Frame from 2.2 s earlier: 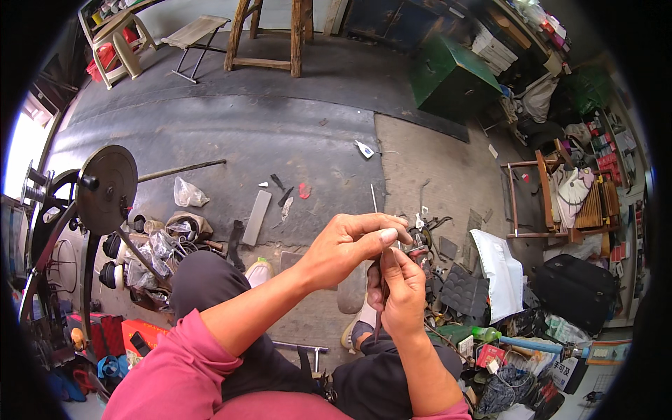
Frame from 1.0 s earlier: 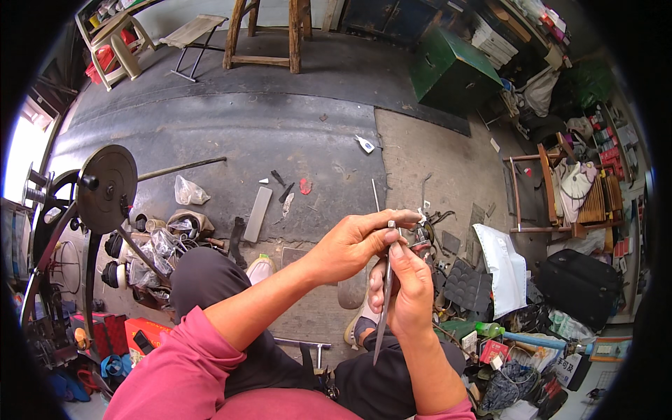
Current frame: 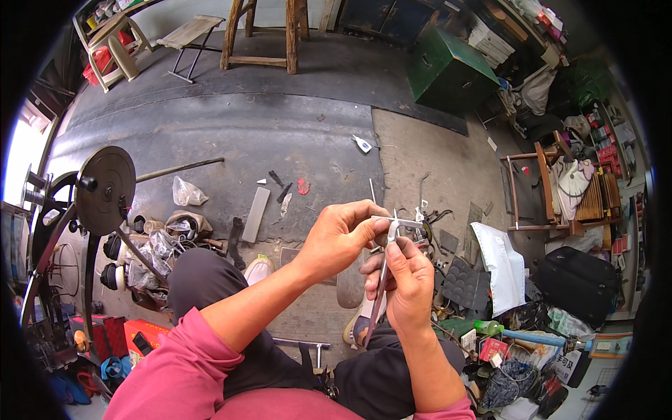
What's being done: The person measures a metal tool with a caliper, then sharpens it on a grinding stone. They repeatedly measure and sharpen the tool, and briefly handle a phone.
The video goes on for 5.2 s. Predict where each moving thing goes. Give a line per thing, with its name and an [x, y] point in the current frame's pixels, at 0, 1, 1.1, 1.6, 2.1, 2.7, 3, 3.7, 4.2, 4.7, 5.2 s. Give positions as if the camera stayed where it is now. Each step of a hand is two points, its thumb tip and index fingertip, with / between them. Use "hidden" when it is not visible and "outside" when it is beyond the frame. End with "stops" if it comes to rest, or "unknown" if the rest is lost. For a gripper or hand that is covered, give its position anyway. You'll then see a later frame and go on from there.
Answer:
T-shaped pointed metal tool: [383, 273] [393, 285] [392, 285] [395, 280] [396, 282] [382, 279] [378, 272] [424, 233] [434, 229] [421, 248] [369, 274]
left hand: [383, 220]/[390, 225] [379, 235]/[379, 236] [379, 238]/[377, 239] [377, 230]/[385, 229] [380, 231]/[388, 225] [371, 228]/[377, 232] [366, 224]/[378, 220] [367, 217]/[368, 225] [366, 215]/[369, 240] [371, 228]/[374, 227] [367, 215]/[372, 209]
right hand: [395, 244]/[379, 238] [411, 238]/[382, 240] [410, 238]/[381, 240] [412, 238]/[384, 239] [411, 239]/[383, 239] [397, 242]/[372, 237] [389, 242]/[369, 233] [427, 239]/[405, 224] [419, 230]/[409, 227] [400, 242]/[398, 237] [363, 267]/[367, 253]

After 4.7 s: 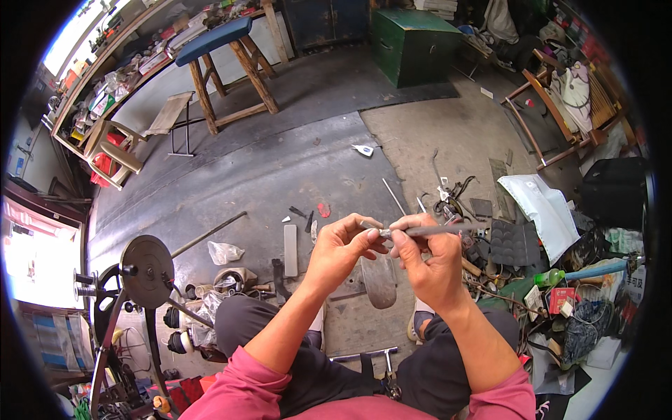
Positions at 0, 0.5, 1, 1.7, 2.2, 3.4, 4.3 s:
T-shaped pointed metal tool: [426, 230] [384, 272] [381, 274] [397, 265] [411, 247] [424, 242] [382, 256]
left hand: [375, 229]/[380, 227] [365, 218]/[370, 211] [351, 211]/[370, 210] [345, 212]/[371, 211] [354, 216]/[380, 218] [358, 217]/[381, 212] [365, 220]/[370, 205]
right hand: [397, 234]/[395, 229] [375, 268]/[369, 254] [376, 268]/[365, 255] [377, 262]/[374, 240] [388, 246]/[386, 227] [396, 241]/[394, 224] [386, 259]/[374, 253]

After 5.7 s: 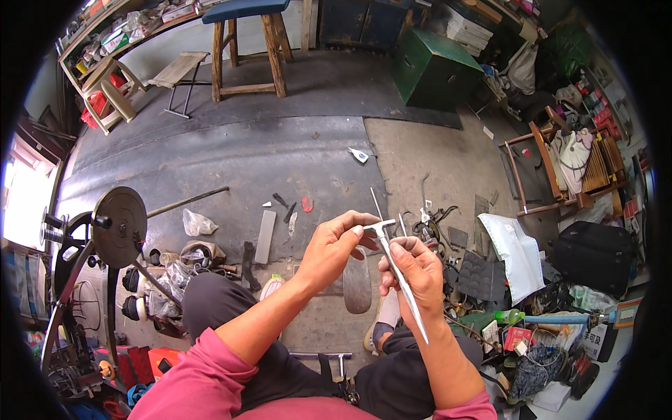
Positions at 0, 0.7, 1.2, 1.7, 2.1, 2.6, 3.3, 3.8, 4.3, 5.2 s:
T-shaped pointed metal tool: [398, 273] [396, 276] [419, 248] [409, 272] [391, 282] [381, 267] [382, 265] [391, 273] [427, 255] [432, 246]
left hand: [363, 229]/[378, 222] [364, 230]/[375, 224] [376, 249]/[388, 242] [376, 244]/[384, 238] [370, 233]/[377, 231] [370, 230]/[376, 222] [373, 232]/[377, 228] [366, 227]/[376, 229] [377, 241]/[377, 245] [380, 244]/[385, 257]
right hand: [398, 246]/[391, 246] [395, 246]/[389, 248] [419, 234]/[406, 239] [408, 243]/[396, 249] [387, 254]/[386, 250] [380, 254]/[377, 247] [376, 255]/[377, 248] [395, 247]/[382, 243] [396, 250]/[395, 239] [401, 250]/[405, 244]

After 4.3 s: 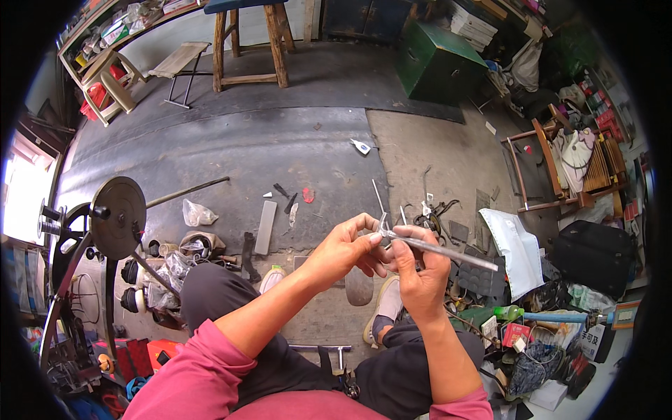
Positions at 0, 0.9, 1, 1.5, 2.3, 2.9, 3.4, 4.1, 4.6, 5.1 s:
T-shaped pointed metal tool: [430, 248] [435, 239] [435, 238] [440, 234] [428, 259] [415, 270] [422, 262] [427, 229] [416, 233] [404, 238]
left hand: [380, 232]/[380, 236] [383, 235]/[388, 249] [383, 235]/[388, 249] [382, 235]/[388, 249] [383, 232]/[390, 218] [378, 229]/[385, 237] [374, 223]/[384, 235] [384, 236]/[393, 244] [386, 236]/[388, 252] [397, 260]/[393, 259]
right hand: [400, 242]/[399, 230] [405, 242]/[409, 235] [406, 241]/[410, 234] [411, 238]/[415, 233] [408, 246]/[407, 236] [396, 253]/[392, 247] [402, 251]/[396, 243] [439, 227]/[431, 219] [434, 229]/[427, 220] [425, 231]/[417, 223]

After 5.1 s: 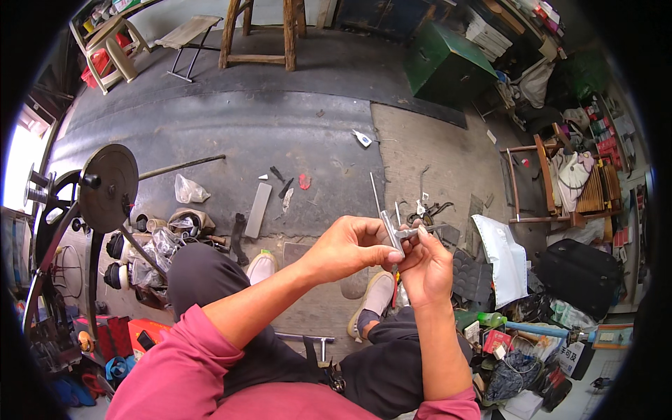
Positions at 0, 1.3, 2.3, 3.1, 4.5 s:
left hand: [398, 256]/[393, 255] [383, 214]/[392, 252] [400, 247]/[398, 244] [396, 242]/[395, 255] [379, 211]/[379, 228]
right hand: [425, 229]/[418, 221] [436, 225]/[422, 224] [431, 223]/[418, 228] [433, 220]/[415, 233] [419, 224]/[400, 239]

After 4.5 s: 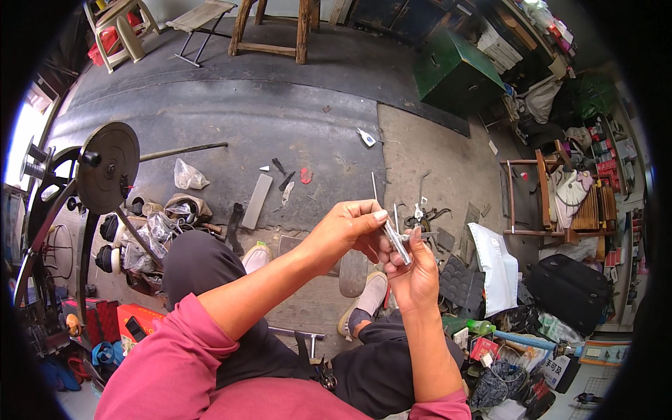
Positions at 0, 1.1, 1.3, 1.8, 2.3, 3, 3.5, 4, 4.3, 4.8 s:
T-shaped pointed metal tool: [402, 240] [415, 244] [425, 249] [417, 249] [422, 241] [419, 244] [398, 245] [401, 266] [397, 276] [395, 272]
gray rectangular sharpening stone: [256, 202] [256, 202] [271, 197] [274, 185] [289, 198] outside [337, 410] [314, 311] [318, 296] [320, 298]
left hand: [385, 211]/[384, 228] [281, 202]/[272, 195] [260, 220]/[245, 210] [254, 224]/[240, 211] [272, 209]/[254, 203] [338, 294]/[319, 272] [345, 298]/[327, 267] [341, 263]/[350, 269] [345, 263]/[355, 267] [349, 265]/[359, 266]
right hand: [423, 228]/[402, 241] [414, 239]/[407, 240] [420, 247]/[413, 247] [431, 240]/[416, 242] [413, 239]/[407, 237] [387, 255]/[395, 250] [379, 252]/[384, 249] [383, 260]/[382, 255] [385, 259]/[380, 252] [384, 256]/[378, 247]

